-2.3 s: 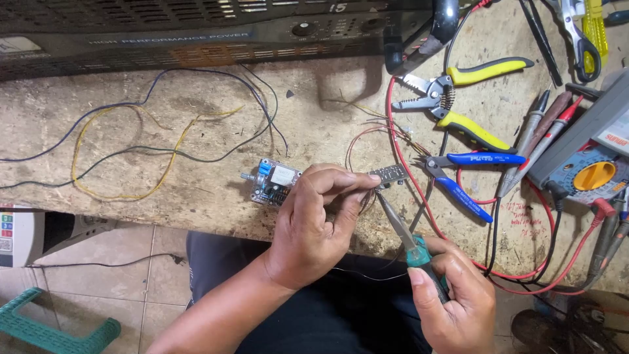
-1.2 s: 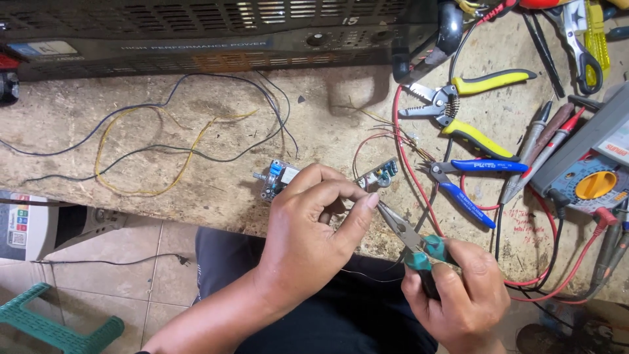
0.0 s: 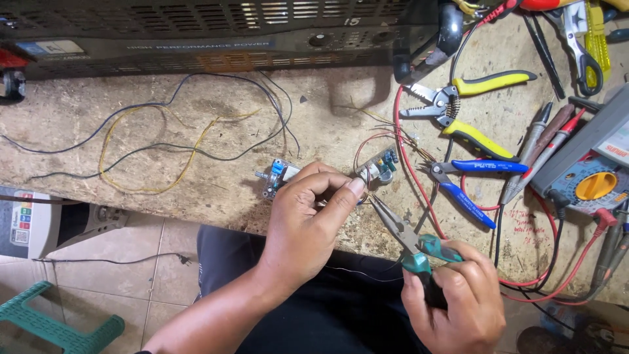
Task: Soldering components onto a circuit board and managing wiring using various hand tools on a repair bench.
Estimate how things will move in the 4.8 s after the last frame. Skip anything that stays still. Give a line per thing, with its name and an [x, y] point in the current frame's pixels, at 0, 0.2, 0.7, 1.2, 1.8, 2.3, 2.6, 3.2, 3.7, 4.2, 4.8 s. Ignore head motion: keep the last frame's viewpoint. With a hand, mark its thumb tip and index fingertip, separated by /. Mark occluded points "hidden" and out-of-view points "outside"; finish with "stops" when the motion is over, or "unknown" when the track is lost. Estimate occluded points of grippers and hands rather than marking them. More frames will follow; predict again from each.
green-handled needle-nose pliers: [415, 246] [416, 244] [423, 239] [438, 236] [422, 226] [419, 225] [420, 226] [420, 227] [422, 242] [511, 212] [498, 176]
green-backed circuit board: [379, 168] [379, 166] [375, 161] [377, 157] [393, 166] [392, 163] [393, 164] [390, 164] [372, 163] stops
left hand: [358, 184]/[358, 200] [356, 183]/[357, 201] [347, 177]/[363, 198] [363, 168]/[349, 119] [368, 175]/[385, 155] [367, 170]/[385, 152] [364, 172]/[385, 153] [363, 170]/[383, 150] [386, 201]/[384, 180] [372, 181]/[381, 172] [391, 205]/[404, 203]
right hand: [410, 272]/[431, 276] [413, 267]/[434, 267] [421, 267]/[443, 261] [448, 256]/[453, 274] [435, 250]/[419, 223] [433, 250]/[419, 226] [433, 250]/[420, 227] [433, 251]/[422, 225] [420, 264]/[443, 238] [497, 240]/[521, 247] [407, 224]/[413, 208]

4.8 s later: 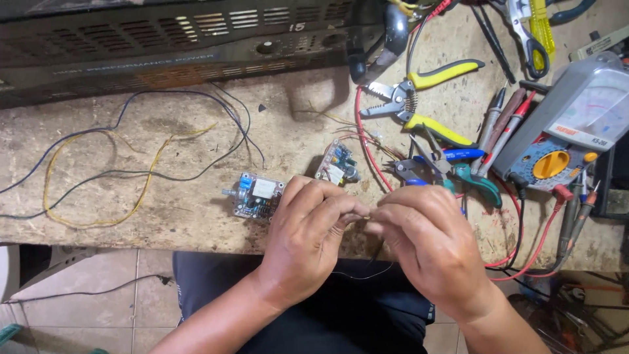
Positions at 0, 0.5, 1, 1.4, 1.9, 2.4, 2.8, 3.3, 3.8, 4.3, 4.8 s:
green-handled needle-nose pliers: [450, 171] [447, 179] [453, 83] stops
blue-handled flush cutters: [408, 169] [408, 169] [408, 167] [448, 165] [420, 250] [377, 216] [374, 215] [373, 215] [370, 225] stops
left hand: [353, 210]/[365, 207] [356, 215]/[357, 198] [360, 229]/[354, 218] [324, 221]/[325, 214] [336, 215]/[341, 205] [337, 212]/[343, 194] [338, 213]/[343, 196] [340, 213]/[345, 198] [340, 218]/[342, 199] [337, 215]/[341, 200] [335, 214]/[339, 199]
right hand: [371, 227]/[375, 211] [428, 214]/[456, 187] [427, 176]/[453, 168] [476, 199]/[481, 188] [454, 273]/[407, 292] [371, 240]/[374, 225] [361, 239]/[385, 229] [362, 239]/[384, 232] [377, 239]/[372, 261] [377, 240]/[381, 265] [378, 241]/[386, 266]

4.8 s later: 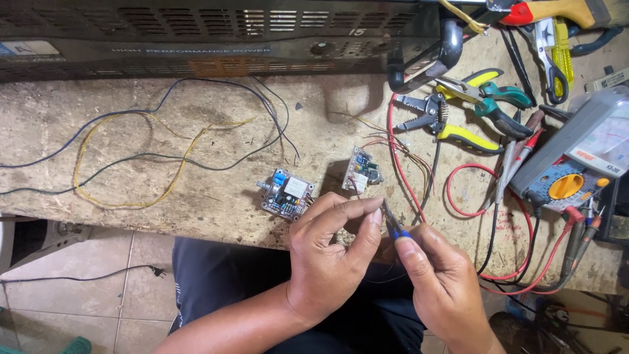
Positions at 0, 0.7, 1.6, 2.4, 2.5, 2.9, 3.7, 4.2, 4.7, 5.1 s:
blue-handled flush cutters: [396, 230] [390, 225] [389, 220] [429, 204] [419, 208] [408, 212] [403, 210] [446, 170] [441, 165] [441, 165]
left hand: [373, 211]/[380, 197] [368, 207]/[372, 191] [364, 205]/[370, 195] [366, 207]/[373, 199] [370, 207]/[375, 200] [368, 206]/[374, 205] [366, 207]/[372, 206] [367, 210]/[368, 208] [355, 204]/[358, 212] [358, 193]/[348, 157]
right hand: [404, 242]/[409, 267] [397, 238]/[413, 268] [395, 234]/[404, 261] [422, 223]/[438, 219] [411, 229]/[433, 222] [401, 234]/[426, 228] [397, 230]/[428, 231] [439, 188]/[464, 203] [353, 219]/[363, 200] [368, 205]/[372, 189]

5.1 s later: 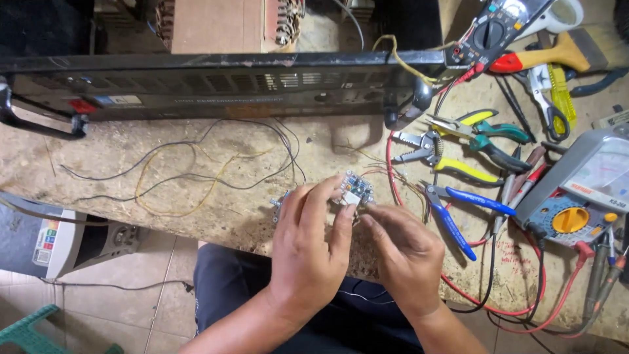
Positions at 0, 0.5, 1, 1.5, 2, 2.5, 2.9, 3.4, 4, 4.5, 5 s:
green-backed circuit board: [354, 191] [371, 197] [373, 199] [373, 199] [373, 200] [372, 199] [374, 198] [374, 198] [388, 201] [392, 210] [383, 217]
left hand: [347, 209]/[339, 179] [356, 211]/[357, 184] [357, 214]/[351, 194] [357, 216]/[349, 195] [355, 216]/[349, 195] [352, 214]/[360, 194] [353, 215]/[365, 199] [355, 220]/[369, 203] [367, 219]/[379, 200] [378, 221]/[387, 213] [375, 235]/[354, 216]
right hand: [364, 224]/[367, 210] [378, 213]/[377, 211] [382, 215]/[380, 216] [379, 215]/[380, 216] [379, 214]/[378, 219] [372, 215]/[377, 210] [374, 216]/[378, 214] [376, 218]/[377, 216] [378, 235]/[384, 223] [382, 237]/[410, 219] [380, 245]/[397, 236]

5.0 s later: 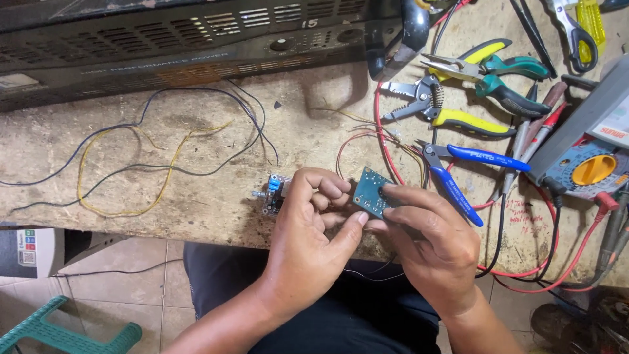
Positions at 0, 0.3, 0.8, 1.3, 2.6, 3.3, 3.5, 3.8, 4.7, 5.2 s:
green-backed circuit board: [374, 193] [374, 195] [383, 206] [382, 202] [376, 204] [377, 206] [374, 201] [383, 193] [391, 185] [391, 185]
thin solder wire: [374, 279] [374, 279] [374, 279] [374, 279] [374, 279] [374, 279] [374, 279] [374, 279] [395, 264] [398, 283]
small blue screwdriver: hidden hidden hidden hidden hidden hidden hidden hidden outside [622, 177]
left hand: [364, 216]/[337, 198] [363, 219]/[345, 191] [357, 227]/[325, 201] [364, 229]/[332, 190] [364, 230]/[335, 190] [361, 233]/[332, 197] [362, 228]/[330, 189] [375, 221]/[342, 178] [414, 290]/[385, 281] [407, 320]/[427, 310]
right hand: [372, 226]/[390, 215] [375, 230]/[382, 206] [383, 239]/[384, 221] [382, 237]/[386, 213] [379, 223]/[380, 214] [382, 236]/[376, 222] [374, 239]/[372, 223] [395, 224]/[393, 216] outside outside

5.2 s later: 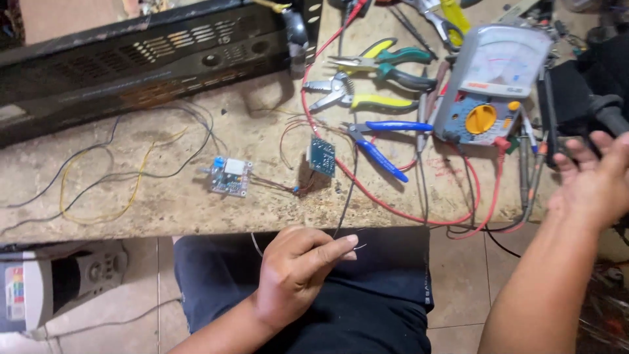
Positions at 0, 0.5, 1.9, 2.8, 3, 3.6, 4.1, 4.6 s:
green-backed circuit board: [321, 156] [321, 156] [317, 151] [314, 149] [313, 149] [312, 147] [315, 148] [320, 147]
soldering iron: [611, 116] hidden [410, 182] [409, 183] [409, 183] [409, 183] [420, 177] [424, 176]
thin solder wire: [355, 248] [303, 175] [307, 168] [304, 168] [304, 167] [303, 166] [307, 169] [313, 170]
left hand: [346, 255]/[355, 239] [297, 184]/[289, 170] [307, 182]/[304, 183] [304, 182]/[304, 181] [304, 182]/[302, 181] [304, 181]/[303, 179] [306, 181]/[304, 181] [310, 182]/[306, 181]
right hand: [626, 141]/[605, 136] [552, 203]/[538, 199] [422, 186]/[428, 177] [419, 188]/[427, 177] [420, 188]/[427, 177] [420, 187]/[428, 178] [433, 185]/[441, 173] [437, 189]/[448, 177]

